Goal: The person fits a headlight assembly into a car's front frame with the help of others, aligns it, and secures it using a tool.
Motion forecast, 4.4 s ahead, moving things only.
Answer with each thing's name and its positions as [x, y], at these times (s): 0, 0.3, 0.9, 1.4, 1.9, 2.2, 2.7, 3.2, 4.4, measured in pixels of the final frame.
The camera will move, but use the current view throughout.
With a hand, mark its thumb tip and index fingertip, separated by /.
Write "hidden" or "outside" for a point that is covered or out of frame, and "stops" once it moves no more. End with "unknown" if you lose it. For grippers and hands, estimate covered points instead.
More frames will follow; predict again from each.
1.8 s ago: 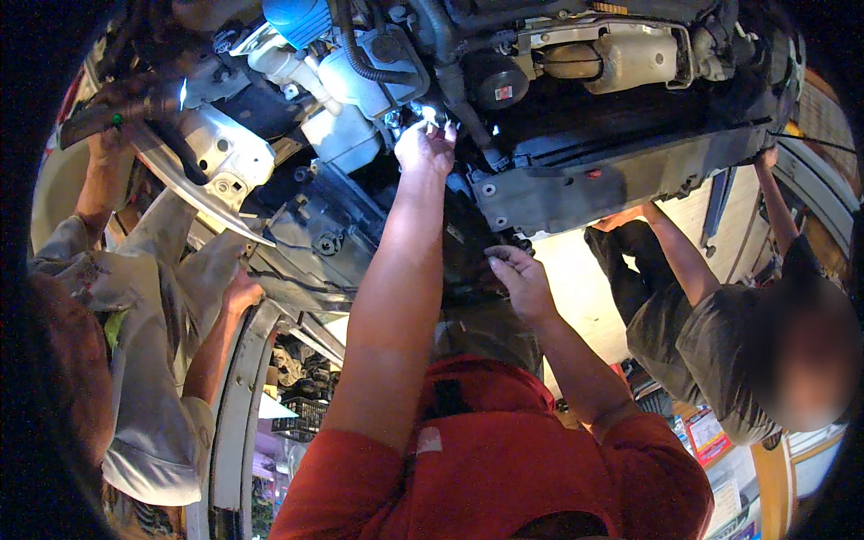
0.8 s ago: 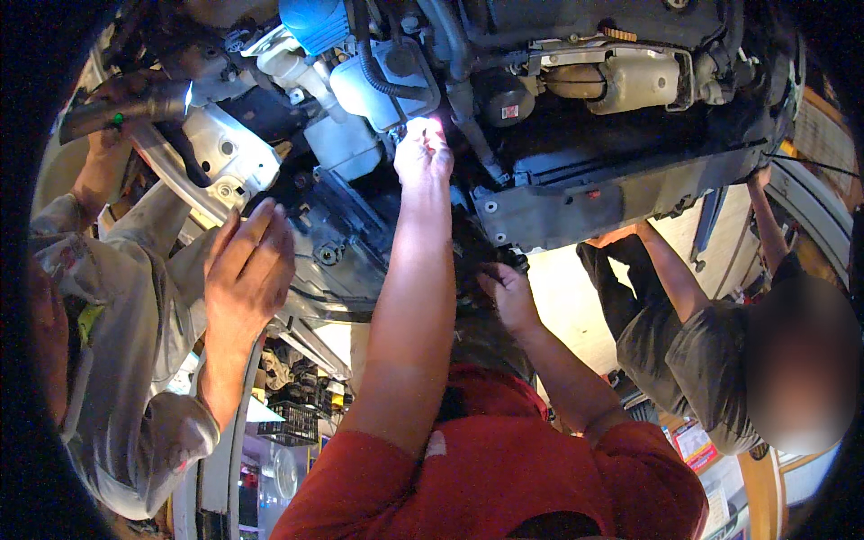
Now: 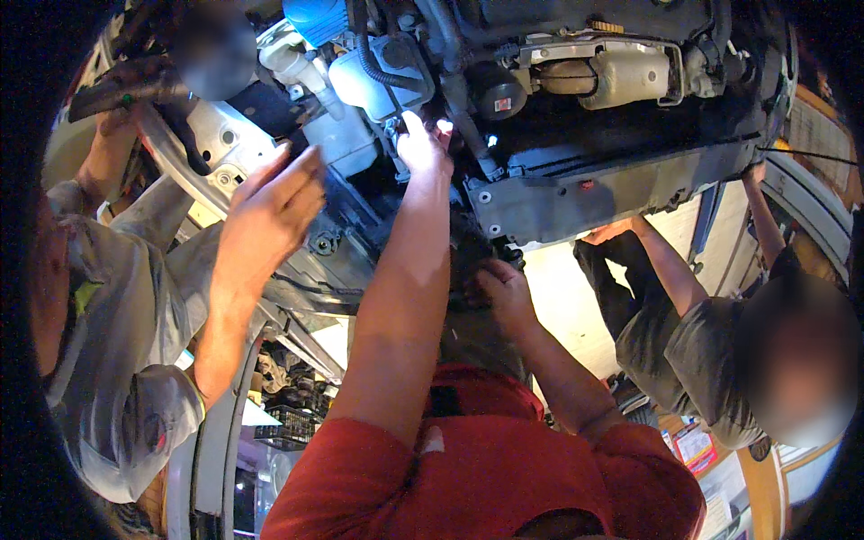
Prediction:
car headlight assembly: [373, 254] [404, 255] [381, 257] [382, 277] [388, 265] [382, 244] [373, 248] [371, 236] [385, 246]
left hand: [404, 112]/[422, 117] [388, 228]/[384, 207] [240, 267]/[253, 255] [252, 270]/[264, 258] [264, 235]/[276, 226] [259, 209]/[272, 201] [251, 209]/[265, 199] [239, 216]/[257, 201] [274, 213]/[266, 186]
right hand: [482, 274]/[478, 265] [528, 268]/[532, 259] [508, 269]/[519, 254] [523, 295]/[533, 275] [527, 307]/[534, 292] [514, 307]/[517, 296] [506, 310]/[517, 295] [508, 312]/[512, 299] [496, 298]/[507, 279]

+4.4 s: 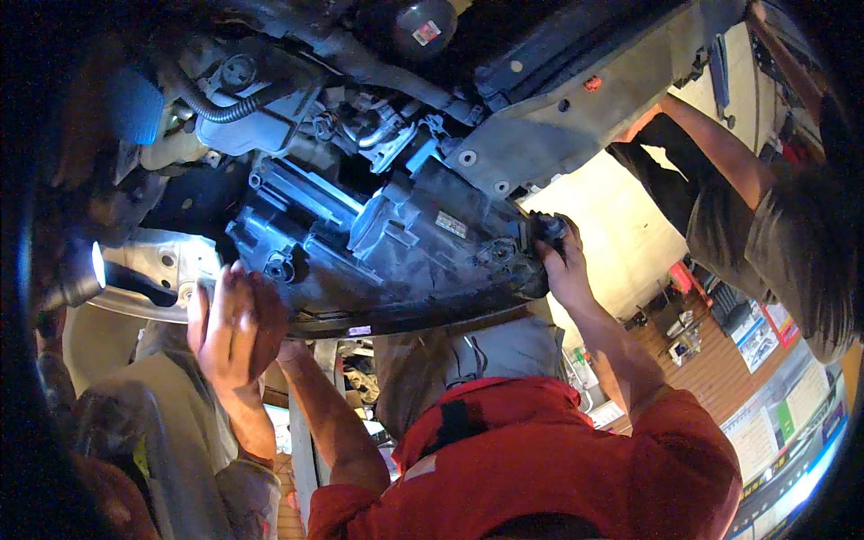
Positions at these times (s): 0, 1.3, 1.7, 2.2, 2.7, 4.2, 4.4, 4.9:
car headlight assembly: [385, 256] [369, 237] [379, 242] [374, 223] [375, 229] [411, 251] [416, 261] [418, 241]
left hand: [253, 288]/[228, 269] [238, 309]/[233, 298] [258, 305]/[255, 279] [245, 316]/[243, 282] [254, 307]/[249, 272] [259, 288]/[252, 262] [260, 291]/[251, 266] [243, 272]/[227, 248]
right hand: [539, 250]/[543, 223] [509, 214]/[522, 198] [522, 258]/[526, 193] [518, 260]/[530, 190] [528, 244]/[541, 184] [545, 264]/[561, 204] [543, 277]/[561, 221] [536, 271]/[557, 233]

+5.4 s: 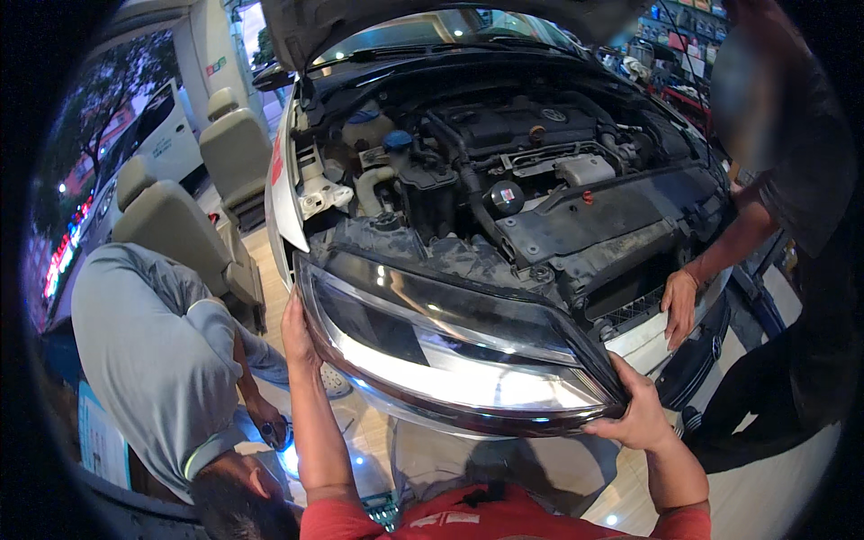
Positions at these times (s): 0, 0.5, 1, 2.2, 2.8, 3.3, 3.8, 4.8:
car headlight assembly: [452, 344] [443, 335] [435, 339] [451, 345] [468, 342] [463, 334] [445, 340] [448, 330]
left hand: [296, 296]/[307, 278] [304, 297]/[312, 281] [303, 284]/[311, 262] [312, 295]/[319, 274] [320, 294]/[323, 269] [322, 278]/[327, 257] [317, 259]/[323, 241] [396, 259]/[413, 239]
right hand: [583, 433]/[603, 356] [600, 421]/[613, 348] [605, 428]/[620, 351] [626, 445]/[645, 368] [619, 458]/[649, 378] [588, 465]/[634, 387] [561, 461]/[605, 383] [559, 477]/[608, 388]

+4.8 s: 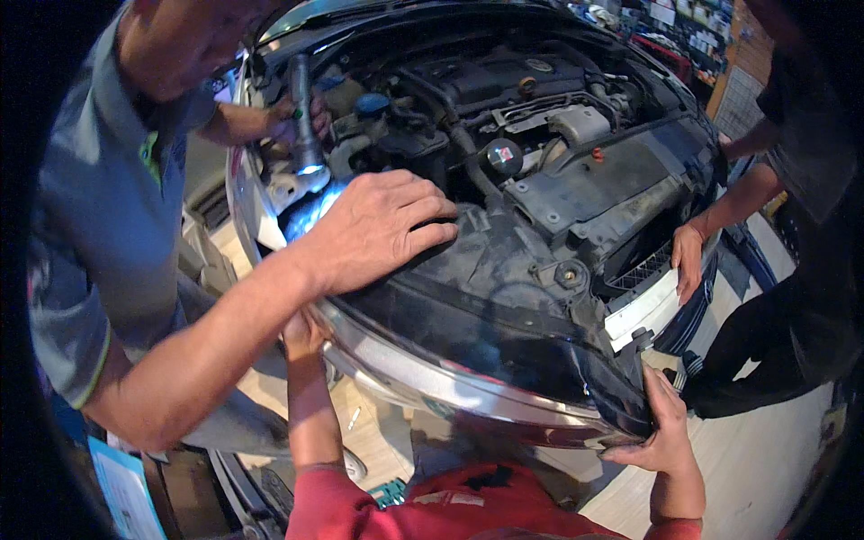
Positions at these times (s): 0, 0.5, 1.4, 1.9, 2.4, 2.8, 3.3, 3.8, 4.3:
car headlight assembly: [466, 324] [464, 310] [436, 308] [432, 302] [432, 301] [431, 301] [430, 299] [426, 294] [442, 287]
left hand: [387, 248]/[405, 221] [412, 205]/[437, 188] [274, 250]/[268, 235] [275, 244]/[266, 228] [285, 263]/[273, 250] [287, 266]/[267, 248] [292, 281]/[268, 265] [296, 307]/[273, 294] [353, 268]/[336, 222]
right hand: [599, 454]/[638, 359] [600, 423]/[629, 324] [571, 374]/[581, 290] [567, 371]/[578, 292] [567, 366]/[577, 282] [563, 354]/[573, 272] [553, 354]/[575, 272] stops

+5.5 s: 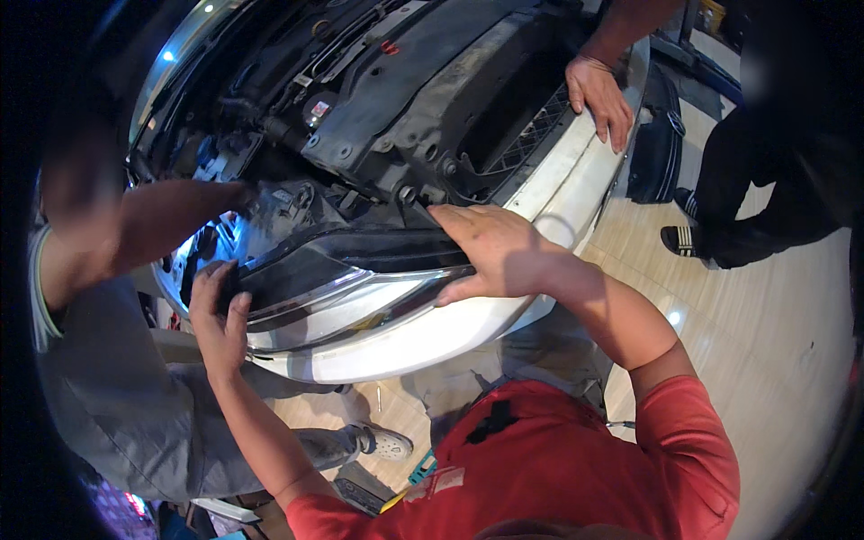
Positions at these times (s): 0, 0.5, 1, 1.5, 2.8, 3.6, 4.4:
car headlight assembly: [344, 277] [338, 269] [319, 264] [324, 253] [353, 277] [327, 270] [322, 274]
left hand: [250, 296]/[233, 265] [330, 331]/[274, 252] [312, 302]/[265, 232] [247, 220]/[239, 217] [239, 204]/[231, 202] [234, 179]/[228, 185] [211, 219]/[207, 216]
right hand: [449, 300]/[439, 211] [447, 298]/[443, 224] [463, 307]/[441, 215] [449, 311]/[438, 234] [484, 238]/[467, 215] [450, 282]/[467, 233] [466, 272]/[465, 230]

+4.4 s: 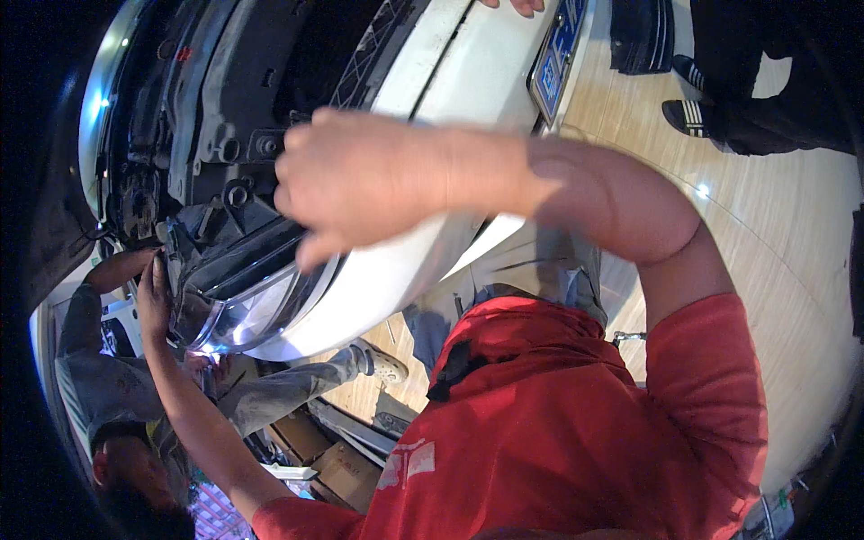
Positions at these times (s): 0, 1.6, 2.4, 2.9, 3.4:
car headlight assembly: [236, 277] [231, 282] [203, 240] [211, 255] [240, 261]
left hand: [155, 261]/[156, 255] [149, 285]/[147, 277] [125, 268]/[124, 255] [127, 267]/[125, 252] [136, 268]/[134, 260]
right hand: [319, 256]/[315, 200] [276, 312]/[251, 274] unknown

